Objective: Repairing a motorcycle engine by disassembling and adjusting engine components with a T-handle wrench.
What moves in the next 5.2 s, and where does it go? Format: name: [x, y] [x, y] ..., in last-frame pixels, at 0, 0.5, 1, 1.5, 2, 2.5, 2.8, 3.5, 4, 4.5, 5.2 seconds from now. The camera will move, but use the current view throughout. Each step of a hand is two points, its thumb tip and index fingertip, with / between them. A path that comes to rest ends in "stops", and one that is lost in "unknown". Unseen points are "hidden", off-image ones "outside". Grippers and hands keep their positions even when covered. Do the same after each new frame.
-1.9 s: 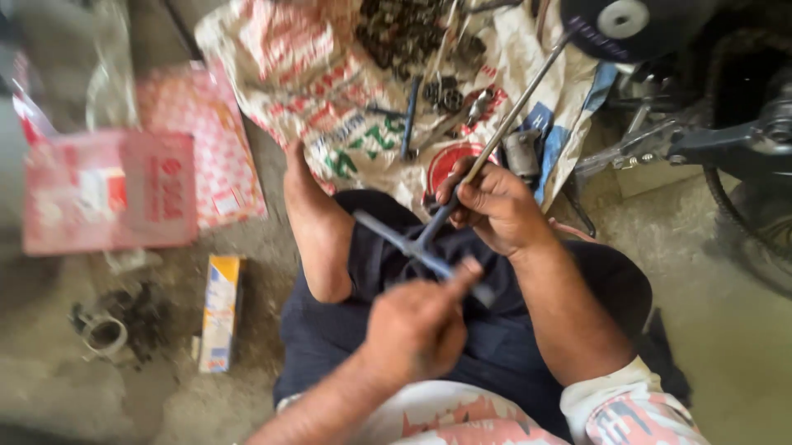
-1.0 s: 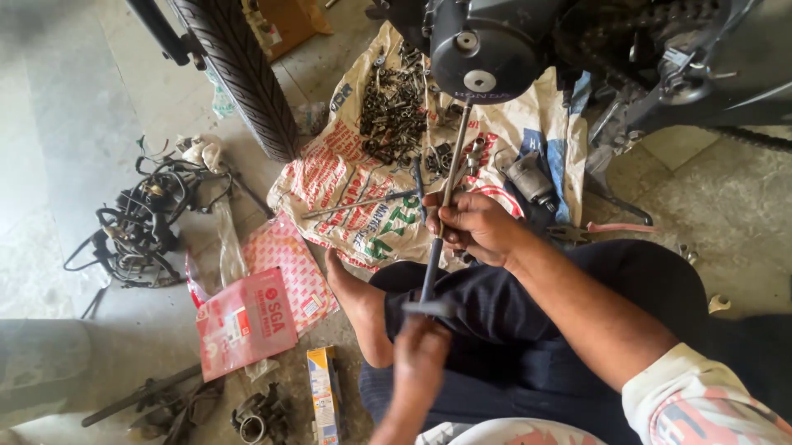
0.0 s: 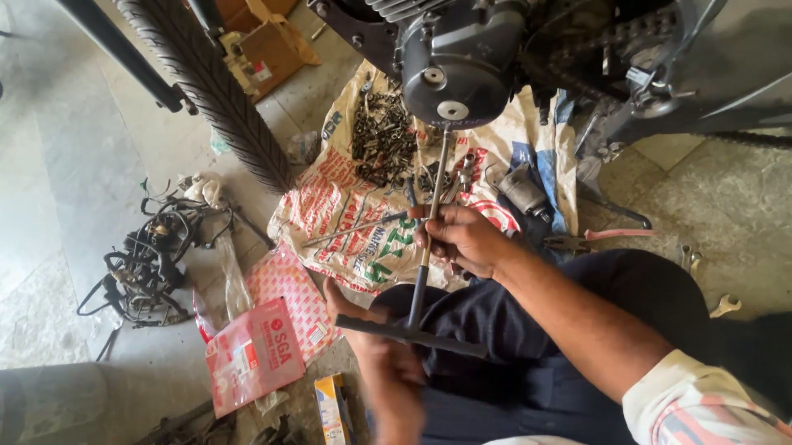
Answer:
long T-handle socket wrench with dark grip: [427, 248] [428, 252] [426, 254] [427, 249] [427, 250] [433, 258] [436, 254] [434, 249] [439, 257] [433, 244] [442, 260]
left hand: [398, 348]/[410, 350] [380, 341]/[427, 340] [427, 350]/[358, 320] [428, 336]/[356, 316] [419, 347]/[394, 335] [427, 333]/[370, 319] [424, 356]/[404, 337] [431, 331]/[392, 303] [437, 326]/[410, 265] [337, 299]/[339, 275] [357, 304]/[378, 313]
right hand: [429, 223]/[411, 216] [433, 219]/[414, 211] [434, 220]/[417, 208] [435, 214]/[417, 204] [437, 209]/[419, 199] [444, 208]/[426, 198] [445, 207]/[426, 196] [441, 205]/[424, 193] [445, 206]/[427, 193] [446, 194]/[429, 181] [451, 363]/[458, 346]

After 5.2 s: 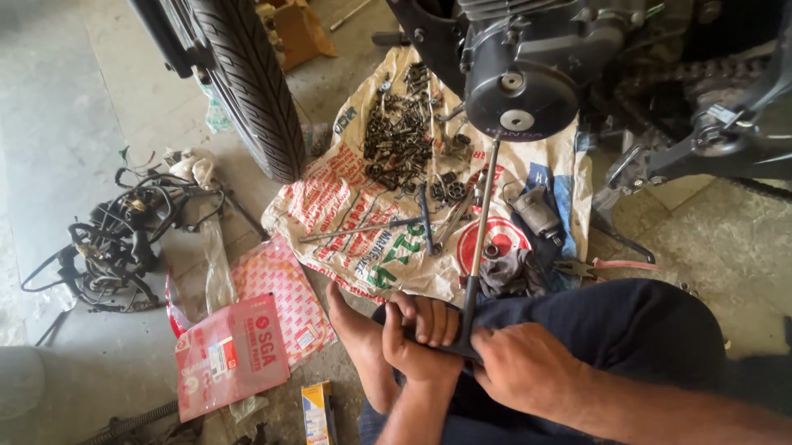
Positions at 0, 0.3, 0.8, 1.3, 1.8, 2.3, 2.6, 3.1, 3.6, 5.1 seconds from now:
long T-handle socket wrench with dark grip: [476, 263] [471, 264] [471, 261] [477, 268] [480, 252] [511, 261] [505, 262] [506, 260] [507, 250] [497, 276]
left hand: [385, 304]/[409, 315] [398, 319]/[424, 337] [434, 325]/[446, 346] [490, 338]/[485, 352] [485, 316]/[484, 331] [475, 352]/[485, 317] [473, 350]/[481, 320] [468, 347]/[469, 319] [504, 346]/[463, 292] [464, 359]/[479, 363]
right hand: [477, 372]/[486, 354] [462, 369]/[473, 355] [490, 309]/[478, 333] [462, 321]/[460, 314] [486, 242]/[464, 241] [516, 210]/[497, 189] [515, 207]/[498, 185] [518, 203]/[499, 173] [487, 283]/[476, 279] [500, 274]/[482, 268]

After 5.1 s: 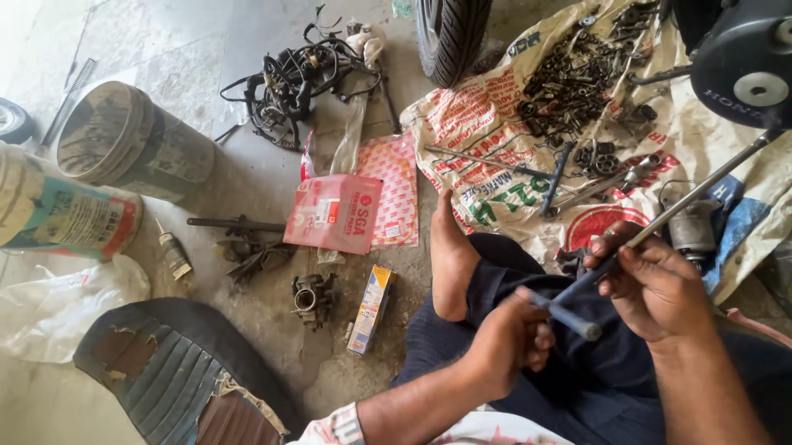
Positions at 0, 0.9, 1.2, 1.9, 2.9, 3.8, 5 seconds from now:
long T-handle socket wrench with dark grip: [625, 250] [634, 255] [645, 253] [674, 249] [668, 229] [653, 246] [643, 246]
left hand: [540, 306]/[551, 319] [560, 330]/[561, 302] [558, 319]/[592, 282] [571, 322]/[522, 264] [572, 314]/[561, 260] [579, 327]/[525, 255] [589, 324]/[580, 268]
right hand: [631, 249]/[612, 233] [644, 247]/[631, 227] [656, 242]/[643, 221] [689, 230]/[673, 206] [697, 207]/[689, 181] [689, 215]/[674, 191] [678, 212]/[671, 185]

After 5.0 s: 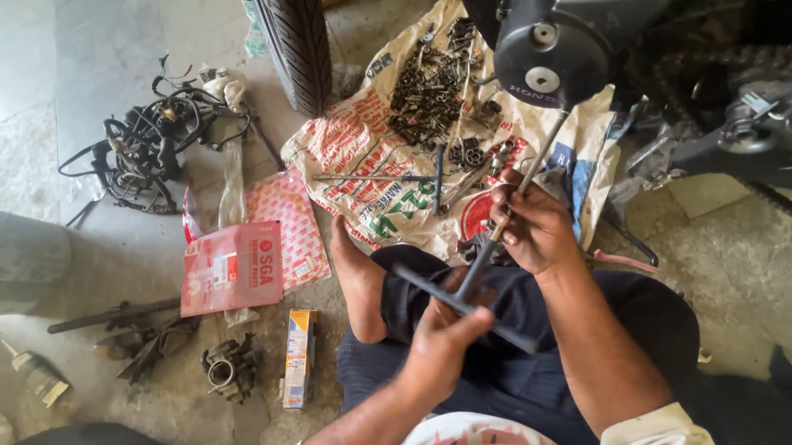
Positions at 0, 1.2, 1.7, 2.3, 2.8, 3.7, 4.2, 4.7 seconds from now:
long T-handle socket wrench with dark grip: [499, 231] [499, 228] [499, 228] [508, 220] [506, 212] [522, 221] [523, 216] [525, 224]
left hand: [477, 311]/[452, 264] [481, 306]/[453, 259] [473, 317]/[428, 263] [470, 307]/[452, 261] [434, 286]/[442, 263] [374, 233]/[415, 236] [441, 276]/[443, 287] [553, 362]/[518, 330]
right hand: [518, 196]/[506, 175] [522, 193]/[509, 169] [521, 191]/[507, 166] [531, 181]/[519, 155] [533, 174]/[520, 148] [475, 331]/[499, 292] [482, 318]/[473, 313] [496, 251]/[470, 278]

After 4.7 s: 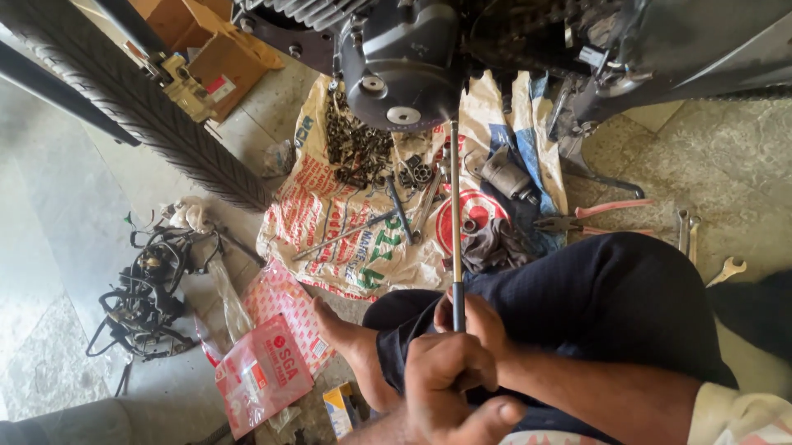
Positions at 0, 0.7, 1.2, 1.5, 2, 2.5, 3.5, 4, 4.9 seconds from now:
long T-handle socket wrench with dark grip: [458, 263] [462, 258] [463, 252] [479, 266] [464, 243] [452, 242] [449, 234] [461, 235] [462, 232]
left hand: [508, 419]/[480, 385] [579, 388]/[529, 377] [561, 336]/[531, 335] [362, 356]/[389, 348] [466, 352]/[459, 306] [445, 348]/[442, 308] [432, 368]/[402, 331] [489, 372]/[494, 346] [493, 370]/[474, 324]
right hand: [455, 289]/[445, 323] [432, 285]/[426, 316] [463, 242]/[435, 254] [478, 222]/[449, 209] [461, 200]/[450, 199] [458, 204]/[426, 179] [448, 264]/[415, 243] [465, 249]/[427, 236] [466, 224]/[430, 214]

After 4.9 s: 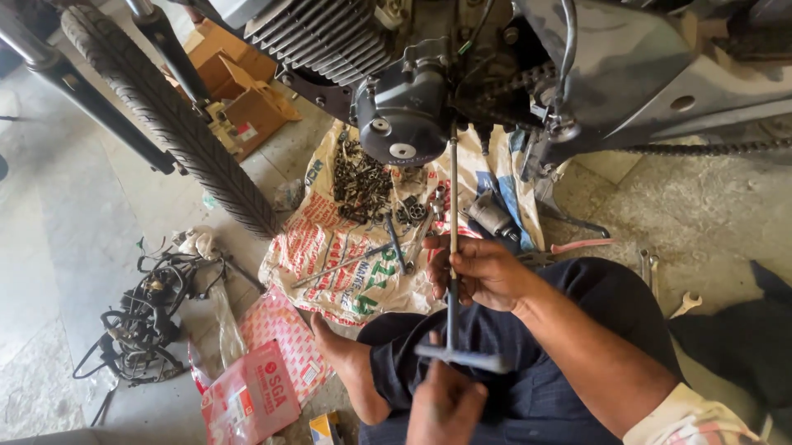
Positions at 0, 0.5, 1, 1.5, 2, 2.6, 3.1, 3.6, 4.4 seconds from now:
long T-handle socket wrench with dark grip: [453, 265] [450, 269] [439, 257] [439, 258] [444, 263] [442, 264] [441, 266] [454, 262] [459, 265]
left hand: [478, 395]/[461, 347] [507, 419]/[496, 374] [441, 354]/[433, 316] [427, 365]/[404, 330] [456, 369]/[465, 337] [448, 350]/[407, 319] [456, 344]/[425, 293] [453, 336]/[428, 284] [384, 328]/[401, 312]
right hand: [455, 256]/[426, 247] [453, 250]/[421, 241] [439, 310]/[413, 296] [437, 295]/[418, 287] [442, 288]/[420, 280] [439, 287]/[418, 278] [437, 290]/[419, 268] [452, 280]/[428, 249] [485, 381]/[446, 324]

